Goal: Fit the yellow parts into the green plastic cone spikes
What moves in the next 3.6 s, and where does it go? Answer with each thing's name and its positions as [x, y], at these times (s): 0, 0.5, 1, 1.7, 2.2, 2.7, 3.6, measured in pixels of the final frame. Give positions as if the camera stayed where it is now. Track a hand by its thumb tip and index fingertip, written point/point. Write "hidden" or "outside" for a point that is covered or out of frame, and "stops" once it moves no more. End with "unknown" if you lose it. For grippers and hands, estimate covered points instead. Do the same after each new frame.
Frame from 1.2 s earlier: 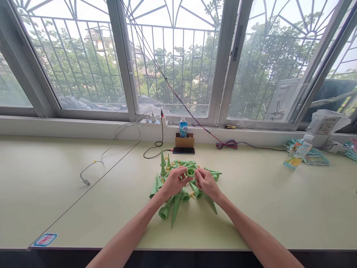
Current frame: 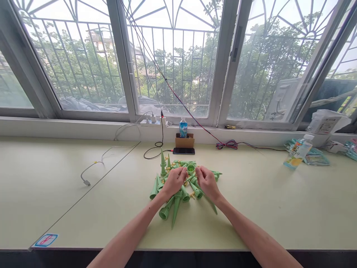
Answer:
green plastic cone spike: [191, 169] [189, 170] [188, 172] [187, 176] stops
left hand: [188, 167]/[186, 180] [188, 167]/[185, 178] [188, 167]/[185, 177] [188, 166]/[187, 173] [187, 167]/[187, 173] [188, 168]/[188, 171] [188, 170]/[189, 170]

